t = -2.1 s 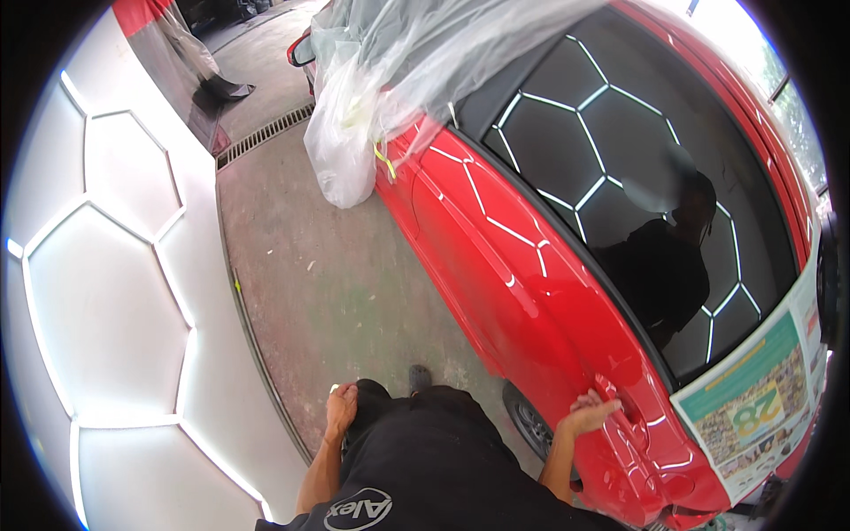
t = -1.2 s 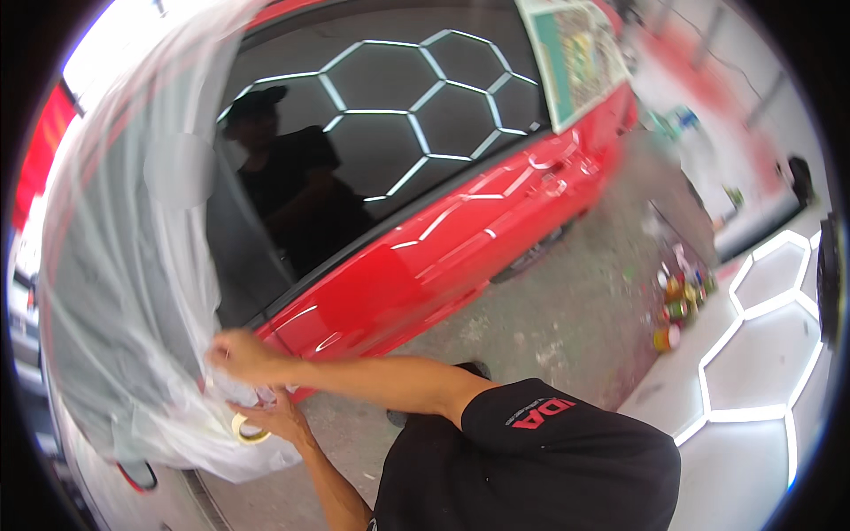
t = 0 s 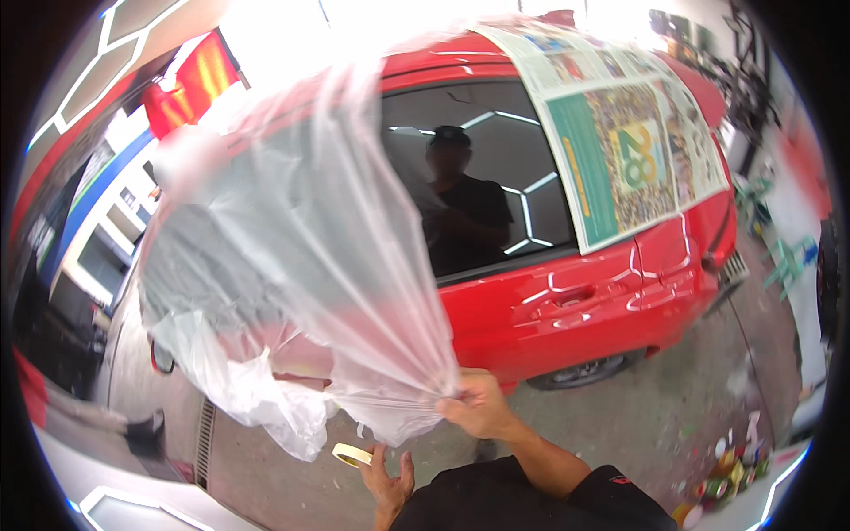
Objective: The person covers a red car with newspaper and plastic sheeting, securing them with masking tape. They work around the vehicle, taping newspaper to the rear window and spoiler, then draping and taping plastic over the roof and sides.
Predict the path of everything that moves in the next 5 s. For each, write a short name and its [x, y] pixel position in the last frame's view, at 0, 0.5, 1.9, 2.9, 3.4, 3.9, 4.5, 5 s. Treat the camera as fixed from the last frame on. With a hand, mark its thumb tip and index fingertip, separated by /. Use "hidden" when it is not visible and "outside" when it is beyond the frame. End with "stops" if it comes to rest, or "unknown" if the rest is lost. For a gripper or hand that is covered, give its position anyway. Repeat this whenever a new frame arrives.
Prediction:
roll of masking tape: [352, 457] [393, 481] [481, 487] [454, 305] [438, 203] [464, 62] [311, 219] [350, 214]
translucent plastic sheeting: [305, 265] [319, 352] [380, 333] [366, 215] [381, 145] [418, 92] [330, 154] [359, 102]
left hand: [408, 458]/[379, 445] [456, 450]/[387, 453] [511, 479]/[501, 475] [522, 297]/[483, 279] [472, 213]/[458, 188] [502, 104]/[477, 71] [264, 208]/[266, 183] [267, 258]/[278, 211]
right hand: [435, 405]/[428, 402] [512, 432]/[500, 432] [600, 202]/[592, 208] [559, 328]/[558, 333] [578, 291]/[562, 298] [482, 10]/[505, 33] [377, 7]/[378, 27] outside/[547, 5]

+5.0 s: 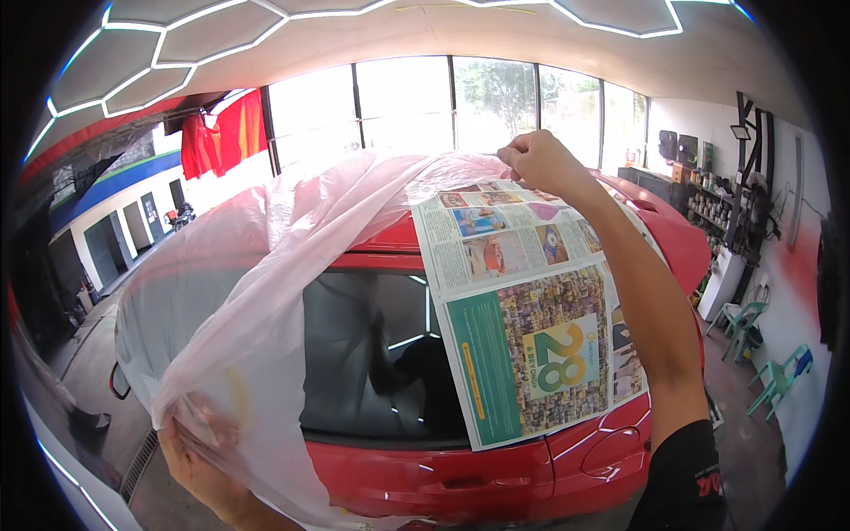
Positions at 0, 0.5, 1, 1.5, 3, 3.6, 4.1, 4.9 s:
roll of masking tape: [222, 401] [142, 315] [336, 407] [407, 430] [372, 249] [373, 314] [384, 335] [408, 324]
translucent plastic sheeting: [239, 312] [222, 267] [307, 275] [317, 352] [275, 328] [252, 351] [270, 348] [276, 365]
newspaper sheet: [538, 305] [538, 305] [538, 305] [538, 305] [553, 284] [549, 302] [575, 296] [546, 298]
left hand: [161, 415]/[172, 386] [103, 313]/[107, 291] [369, 460]/[362, 424] [440, 444]/[411, 408] [398, 264]/[404, 247] [421, 308]/[413, 288] [417, 333]/[419, 315] [447, 341]/[442, 332]
right hand: [500, 153]/[504, 167] [321, 152]/[327, 156] [413, 112]/[402, 118] [450, 192]/[446, 196] [464, 140]/[464, 145] [419, 234]/[425, 209] [445, 234]/[447, 231] [492, 414]/[496, 414]

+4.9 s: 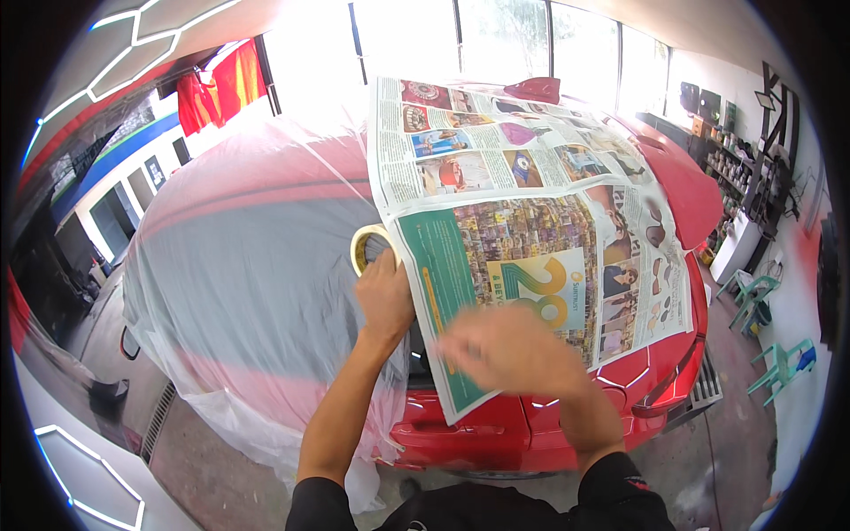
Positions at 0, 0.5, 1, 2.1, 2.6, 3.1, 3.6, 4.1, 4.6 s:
roll of masking tape: [373, 250] [394, 239] [364, 301] [360, 480] [387, 351] [394, 352] [398, 348] [398, 360] [402, 346]
translucent plastic sheeting: [259, 299] [272, 305] [267, 322] [347, 363] [272, 332] [269, 317] [277, 330] stops
newspaper sheet: [525, 226] [527, 253] [504, 290] [504, 290] [528, 272] [545, 251] [528, 244] [544, 255] [544, 255]
left hand: [415, 268]/[409, 259] [441, 259]/[438, 249] [385, 319]/[384, 302] [379, 465]/[370, 462] [435, 331]/[438, 339] [436, 326]/[437, 342] [445, 325]/[439, 336] [422, 375]/[382, 331] [424, 371]/[394, 316]
right hand: [444, 353]/[453, 354] [412, 397]/[423, 377] [438, 387]/[445, 365] [539, 295]/[549, 283] [478, 332]/[492, 311] [488, 343]/[498, 327] [491, 382]/[494, 374] [447, 327]/[442, 313] [432, 352]/[430, 337]

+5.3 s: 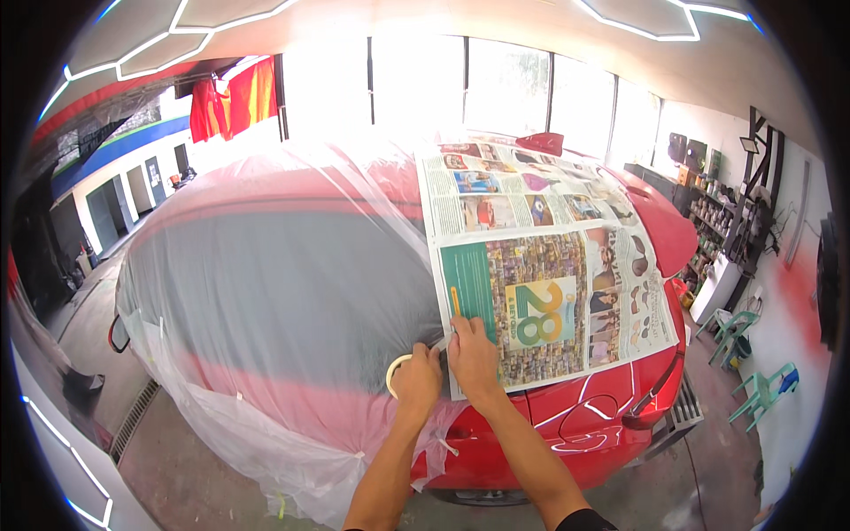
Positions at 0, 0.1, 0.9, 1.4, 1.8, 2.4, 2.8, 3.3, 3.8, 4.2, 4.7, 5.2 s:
roll of masking tape: [400, 376] [398, 373] [448, 405] [363, 483] [348, 501] outside outside outside outside outside outside outside
translucent plastic sheeting: [286, 332] [286, 332] [286, 332] [343, 385] [309, 409] [287, 417] [295, 436] [268, 468] [277, 461] [281, 462] [267, 484] [305, 506]
left hand: [435, 348]/[424, 356] [435, 347]/[424, 352] [465, 416]/[464, 404] [381, 467]/[368, 465] [370, 488]/[365, 491] [333, 523]/[351, 527] outside outside [279, 525]/[291, 530] outside outside outside
right hand: [454, 332]/[453, 328] [452, 337]/[452, 330] [450, 336]/[469, 330] [460, 315]/[488, 310] [393, 495]/[392, 474] [343, 487]/[333, 494] [377, 451]/[373, 451] outside/[316, 527] outside [253, 513]/[270, 514] outside outside

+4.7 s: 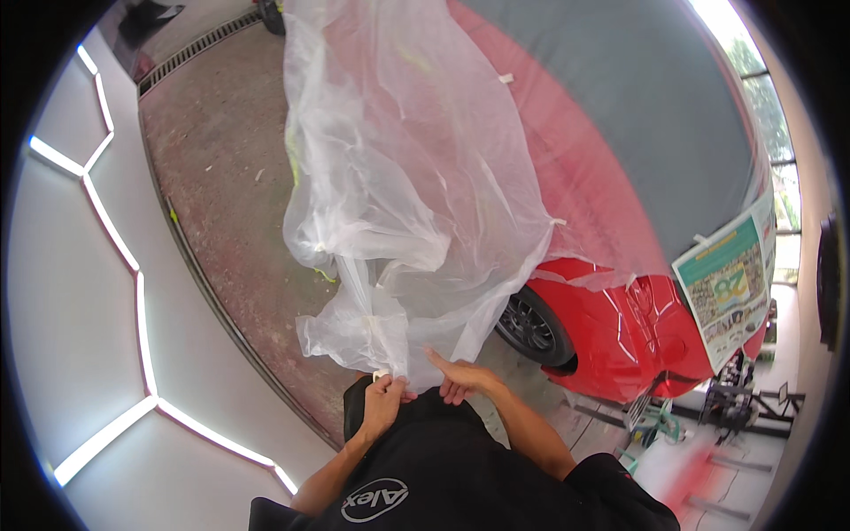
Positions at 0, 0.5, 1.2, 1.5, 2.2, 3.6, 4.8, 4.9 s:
roll of masking tape: [380, 378] [422, 417] [424, 375] [347, 325] [447, 387] [538, 359] hidden outside
translucent plastic sheeting: [438, 179] [458, 232] [464, 268] [464, 272] [521, 341] [559, 373] [600, 459] [577, 443]
left hand: [404, 378]/[410, 389] [449, 419]/[444, 429] [431, 401]/[443, 388] [368, 347]/[372, 332] [453, 425]/[451, 406] [544, 374]/[568, 363] outside outside/[286, 524]
right hand: [424, 351]/[438, 382] [474, 380]/[486, 375] [492, 453]/[487, 446] [547, 470]/[547, 461] [587, 481]/[599, 474] outside/[558, 527] [617, 522]/[616, 512] [615, 517]/[609, 509]

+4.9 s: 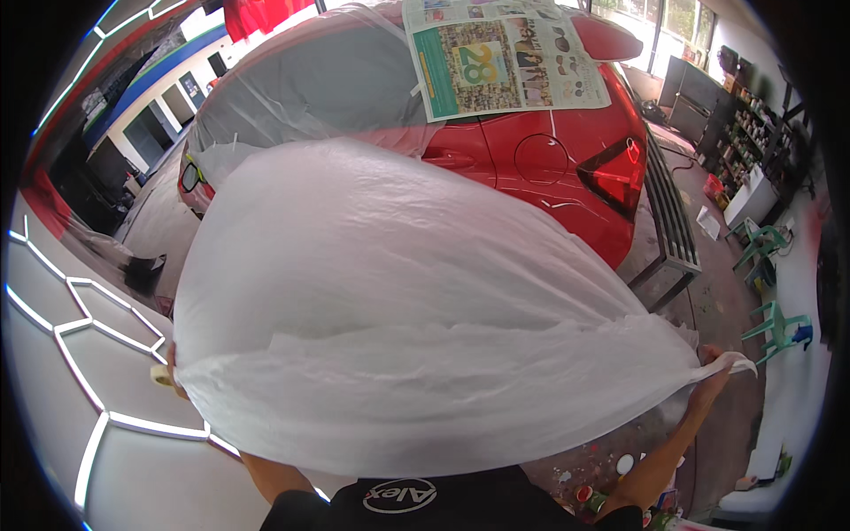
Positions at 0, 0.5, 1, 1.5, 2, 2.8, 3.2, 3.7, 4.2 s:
roll of masking tape: [162, 376] [273, 423] [507, 209] [544, 148] [521, 123] [501, 72] [518, 106] [444, 121] [369, 139]
translucent plastic sheeting: [392, 279] [413, 282] [445, 255] [476, 193] [459, 201] [548, 143] [525, 156] [515, 154] [546, 130]
left hand: [181, 360]/[176, 345] [296, 401]/[277, 389] [525, 256]/[531, 238] [563, 181]/[568, 173] [574, 152]/[557, 128] [525, 84]/[534, 74] [537, 103]/[545, 94] [474, 101]/[446, 104] [377, 121]/[374, 128]
right hand: [723, 351]/[709, 351] [699, 365]/[707, 356] [717, 385]/[727, 377] [657, 248]/[676, 219] [619, 198]/[619, 191] [597, 107]/[611, 121] [600, 83]/[613, 95] [610, 83]/[623, 96] [601, 80]/[615, 93]

